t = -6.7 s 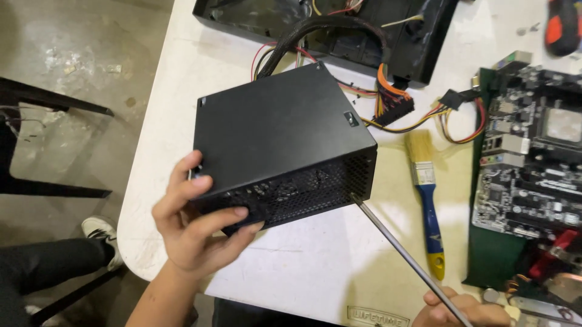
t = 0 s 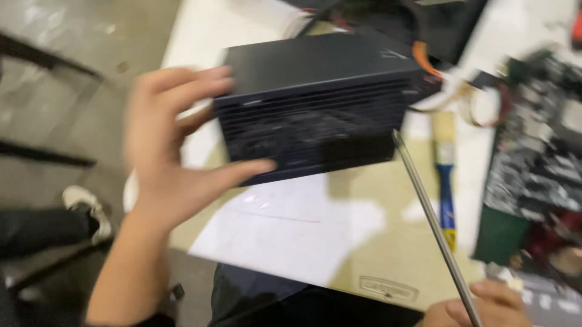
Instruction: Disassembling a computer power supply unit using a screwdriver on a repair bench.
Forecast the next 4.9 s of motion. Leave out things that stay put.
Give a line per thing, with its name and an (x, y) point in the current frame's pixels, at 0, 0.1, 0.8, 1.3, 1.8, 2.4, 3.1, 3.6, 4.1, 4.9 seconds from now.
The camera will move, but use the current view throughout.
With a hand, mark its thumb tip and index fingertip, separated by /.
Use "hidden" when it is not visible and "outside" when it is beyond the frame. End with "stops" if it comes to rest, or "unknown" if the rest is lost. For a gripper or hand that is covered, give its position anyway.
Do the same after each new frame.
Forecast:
black power supply unit: (314, 109) (303, 114) (257, 129) (266, 116) (265, 118) (243, 105) (265, 116) (234, 102) (234, 113) (219, 197)
long screwdriver with clear black handle: (444, 245) (454, 255) (461, 262) (444, 254) (462, 230) (454, 209) (449, 217) stops
left hand: (267, 168)/(219, 84) (260, 180)/(208, 95) (221, 216)/(179, 172) (220, 195)/(185, 123) (221, 197)/(185, 127) (183, 167)/(159, 82) (192, 178)/(150, 101) (72, 145)/(61, 47) (160, 202)/(127, 138) (74, 316)/(104, 183)
right hand: (496, 307)/(468, 319) (487, 300)/(460, 313) (527, 317)/(527, 283) (504, 315)/(496, 278) (440, 254)/(437, 232) (443, 246)/(439, 211) (307, 245)/(351, 182) (282, 259)/(293, 212) (215, 265)/(189, 213) (147, 321)/outside

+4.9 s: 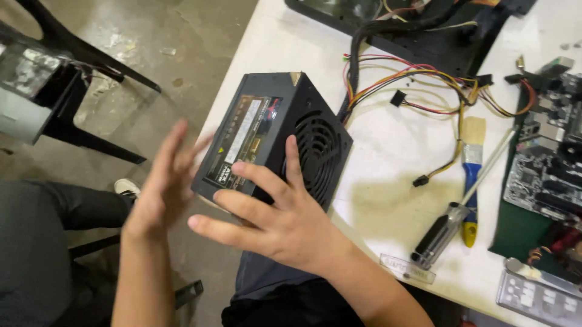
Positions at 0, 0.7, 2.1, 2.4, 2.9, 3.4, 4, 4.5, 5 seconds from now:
black power supply unit: (273, 145) (293, 163) (327, 188) (330, 186) (329, 186) (332, 179) (338, 180) (334, 182) (339, 188)
left hand: (174, 201)/(193, 127) (235, 118)/(258, 88) (242, 189)/(245, 129) (303, 220)/(276, 151) (304, 216)/(267, 135) (286, 191)/(294, 171) (313, 241)/(294, 165) (312, 240)/(271, 176) (310, 245)/(267, 184)
right hand: (215, 221)/(194, 221) (222, 230)/(199, 233) (401, 252)/(415, 188) (356, 225)/(386, 169) (373, 255)/(424, 210) (404, 249)/(392, 190) (360, 259)/(394, 183) (350, 250)/(400, 197) (353, 252)/(397, 199)

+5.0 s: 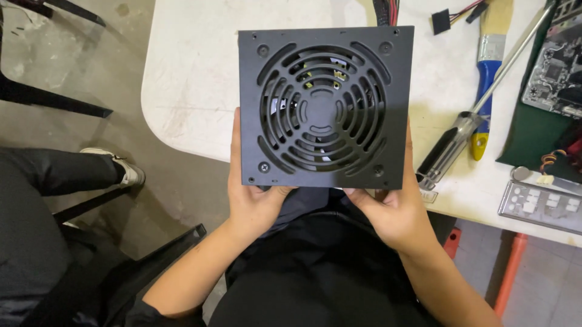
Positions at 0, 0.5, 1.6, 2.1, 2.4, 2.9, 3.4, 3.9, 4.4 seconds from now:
black power supply unit: (323, 109) (319, 107) (314, 100) (316, 111) (315, 110) (318, 117) (322, 106) stops
long screwdriver with clear black handle: (478, 107) (478, 107) (478, 107) (468, 112) outside outside outside outside hidden
small dark fan screw: (378, 170) (378, 170) (378, 170) (378, 170) (378, 170) (378, 167) (377, 165) (405, 192) (401, 193)
left hand: (295, 179)/(235, 114) (291, 179)/(234, 119) (274, 177)/(241, 89) (293, 194)/(265, 114) (288, 173)/(271, 131) (371, 181)/(389, 168) (370, 157)/(383, 160) (367, 156)/(378, 156) (366, 156)/(379, 158)
right hand: (344, 182)/(394, 115) (339, 180)/(397, 120) (333, 173)/(393, 103) (460, 186)/(415, 158) outside outside unknown

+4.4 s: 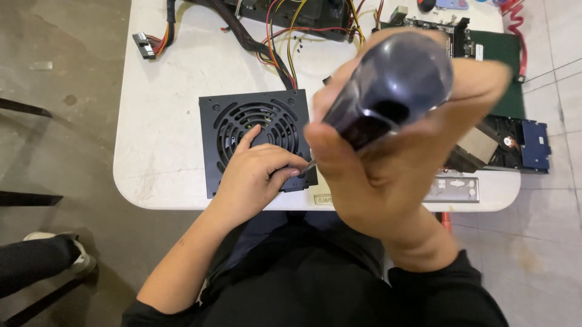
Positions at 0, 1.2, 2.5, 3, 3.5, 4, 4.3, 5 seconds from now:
long screwdriver with clear black handle: (359, 118) (424, 132) (359, 91) (380, 125) (380, 109) (359, 103) (343, 84) (509, 163)
small dark fan screw: (301, 174) hidden (300, 173) (307, 176) (318, 177) (313, 177) (304, 174) hidden
left hand: (295, 169)/(304, 168) (278, 165)/(288, 171) (297, 176)/(305, 162) (301, 177)/(308, 165) (302, 178)/(307, 165) (304, 176)/(309, 165) (300, 178)/(314, 166) (304, 71)/(299, 72)
right hand: (309, 116)/(356, 112) (437, 128)/(393, 147) outside outside (570, 4)/(422, 19) outside (441, 29)/outside outside

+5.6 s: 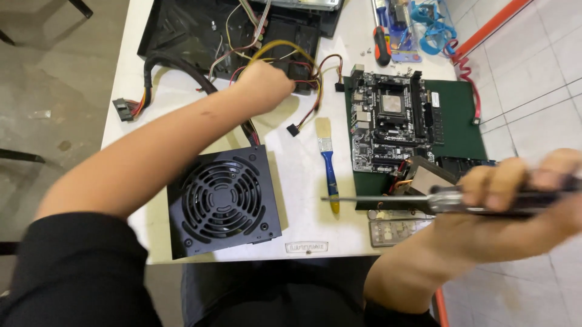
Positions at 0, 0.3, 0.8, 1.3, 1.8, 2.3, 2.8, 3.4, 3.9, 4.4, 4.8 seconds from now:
black power supply unit: (224, 200) (224, 200) (224, 200) (225, 197) (208, 229) (232, 194) (228, 200) (228, 227) (218, 214) (223, 209) (239, 209)
long screwdriver with clear black handle: (450, 200) (391, 190) (247, 166) (154, 199) (97, 224) outside outside (32, 319) (72, 279) (149, 230) (94, 210)
small silver fan screw: (188, 243) (188, 243) (188, 243) (188, 243) (188, 244) (188, 246) (188, 248) (183, 253) (187, 246) (192, 245) hidden
left hand: (268, 88)/(278, 94) (244, 118)/(252, 111) (196, 209)/(204, 204) (190, 243)/(195, 239) (192, 239)/(191, 242) (191, 240)/(192, 243) (187, 241)/(193, 246) (190, 241)/(195, 235) (189, 241)/(192, 238) (191, 232)/(196, 235) (201, 231)/(211, 221)

